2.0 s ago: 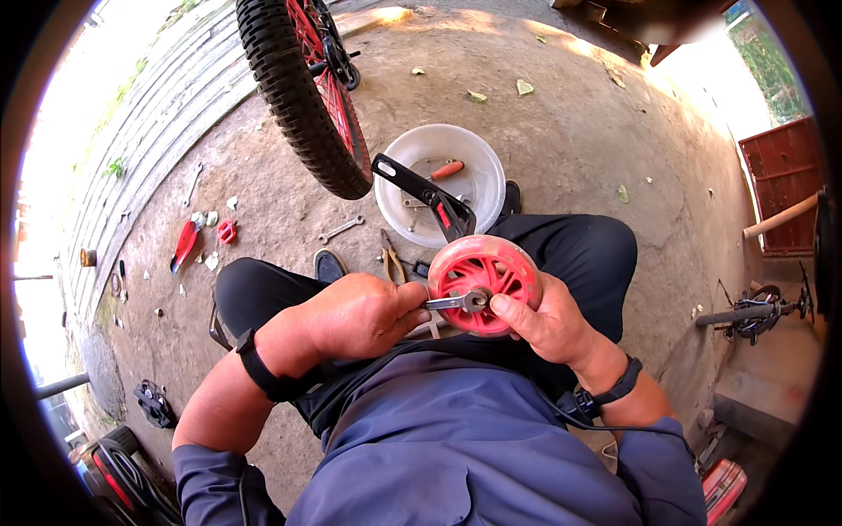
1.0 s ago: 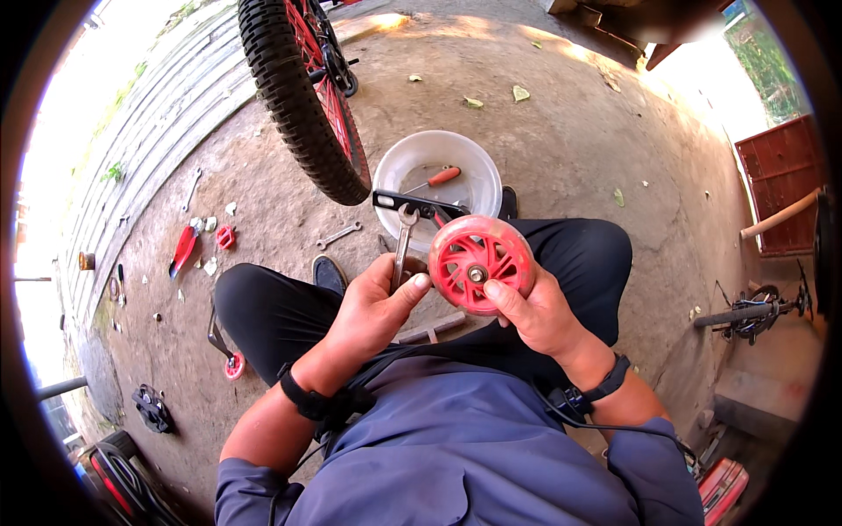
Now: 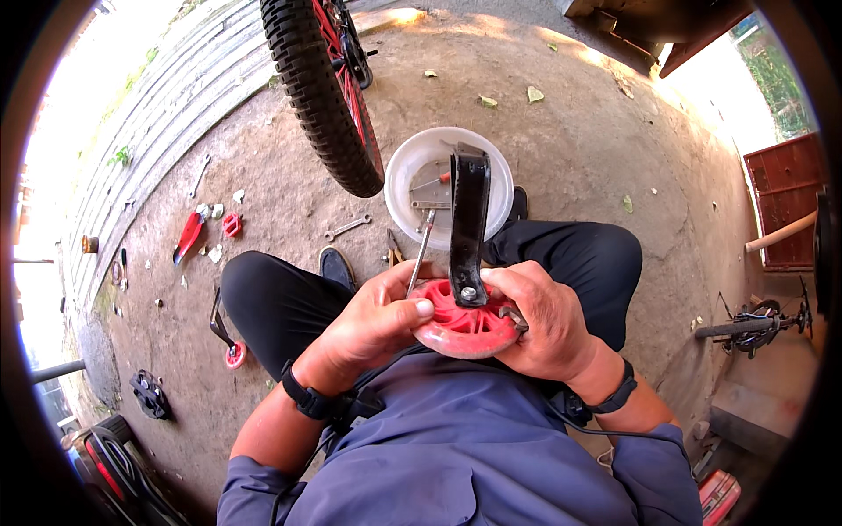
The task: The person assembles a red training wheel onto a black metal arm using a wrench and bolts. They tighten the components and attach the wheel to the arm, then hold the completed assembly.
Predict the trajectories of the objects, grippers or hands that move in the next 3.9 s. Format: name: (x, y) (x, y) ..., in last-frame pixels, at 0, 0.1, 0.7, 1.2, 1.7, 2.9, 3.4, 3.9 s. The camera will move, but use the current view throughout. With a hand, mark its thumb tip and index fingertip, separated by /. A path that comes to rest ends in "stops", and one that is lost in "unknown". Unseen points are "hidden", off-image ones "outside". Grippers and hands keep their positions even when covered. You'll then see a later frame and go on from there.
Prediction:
red training wheel on black metal arm: (467, 283) (470, 288) (449, 300) (431, 297) (408, 268) (488, 113) (525, 49) (559, 14)
silver open-end wrench: (421, 254) (423, 255) (397, 257) (383, 249) (317, 178) (313, 65) (299, 144) hidden
small dark metal wrench: (514, 318) (514, 322) (587, 235) (539, 195) (567, 205) hidden hidden hidden
left hand: (435, 303)/(459, 271) (439, 313)/(459, 272) (409, 327)/(428, 279) (377, 310)/(412, 282) (323, 246)/(361, 208) (354, 120)/(360, 157) (319, 163)/(339, 142) (410, 282)/(439, 252)
right hand: (483, 330)/(488, 275) (481, 335)/(485, 282) (526, 276)/(551, 173) (501, 242)/(490, 156) (525, 240)/(531, 203) (645, 133)/(672, 121) (660, 92)/(666, 101) (633, 54)/(623, 71)

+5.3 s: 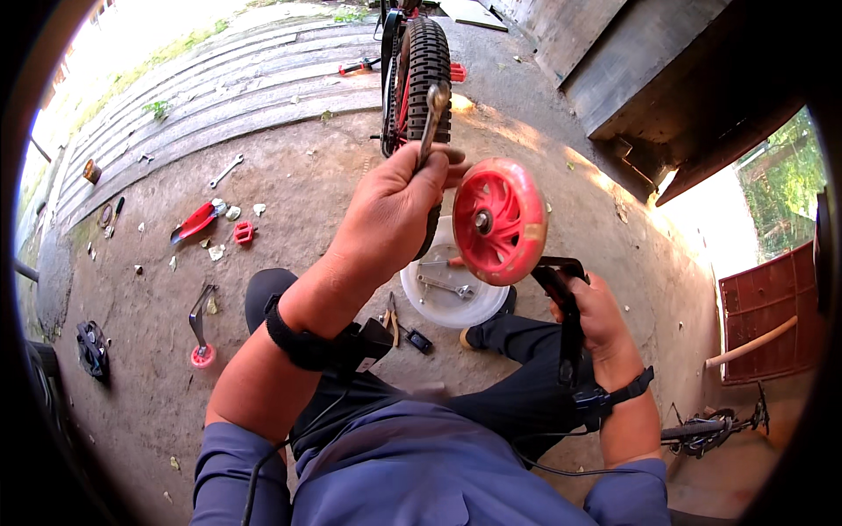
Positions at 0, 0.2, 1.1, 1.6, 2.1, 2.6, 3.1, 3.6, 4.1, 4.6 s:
red training wheel on black metal arm: (526, 252) (532, 260) (549, 263) (533, 280) (526, 287) (523, 280) (538, 272) (503, 289) (518, 271) (516, 264)
silver open-end wrench: (428, 131) (449, 113) (448, 199) (436, 186) (428, 197) (422, 211) (406, 273) (401, 224) (398, 269) (393, 264)
left hand: (444, 152)/(464, 149) (463, 146)/(489, 139) (465, 222)/(479, 231) (458, 209)/(473, 211) (457, 232)/(465, 229) (440, 225)/(455, 229) (430, 296)/(431, 306) (429, 240)/(442, 229) (420, 290)/(424, 295) (416, 284)/(422, 284)
right hand: (564, 271)/(551, 284) (563, 274)/(551, 288) (567, 287)/(545, 308) (552, 294)/(534, 314) (546, 301)/(530, 319) (542, 305)/(525, 322) (552, 296)/(532, 316) (523, 311)/(508, 328) (535, 299)/(516, 318) (535, 298)/(514, 313)

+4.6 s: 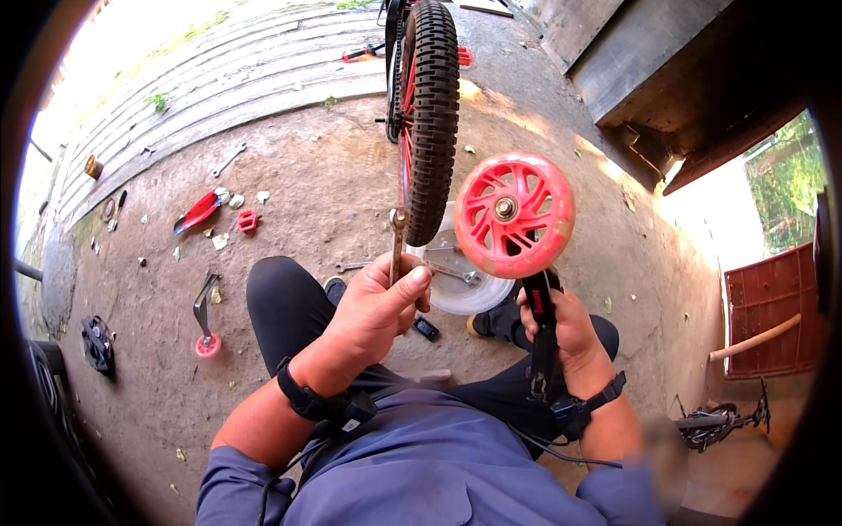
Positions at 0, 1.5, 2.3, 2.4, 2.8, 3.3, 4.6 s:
red training wheel on black metal arm: (524, 250) (565, 226) (596, 220) (602, 219) (644, 223) (599, 223) (547, 218)
silver open-end wrench: (397, 250) (448, 291) (472, 311) (469, 311) (295, 259) (259, 330) (273, 355)
small dark metal wrench: hidden hidden hidden hidden hidden (249, 335) (268, 349)
left hand: (421, 270)/(427, 271) (455, 305)/(473, 311) (478, 323)/(489, 342) (473, 319)/(481, 343) (304, 282)/(325, 287) (266, 344)/(267, 345) (225, 326)/(217, 322)
right hand: (543, 285)/(521, 300) (553, 266)/(526, 276) (565, 260)/(539, 254) (575, 254)/(551, 247) (613, 242)/(598, 231) (600, 248)/(581, 252) (592, 234)/(588, 228)

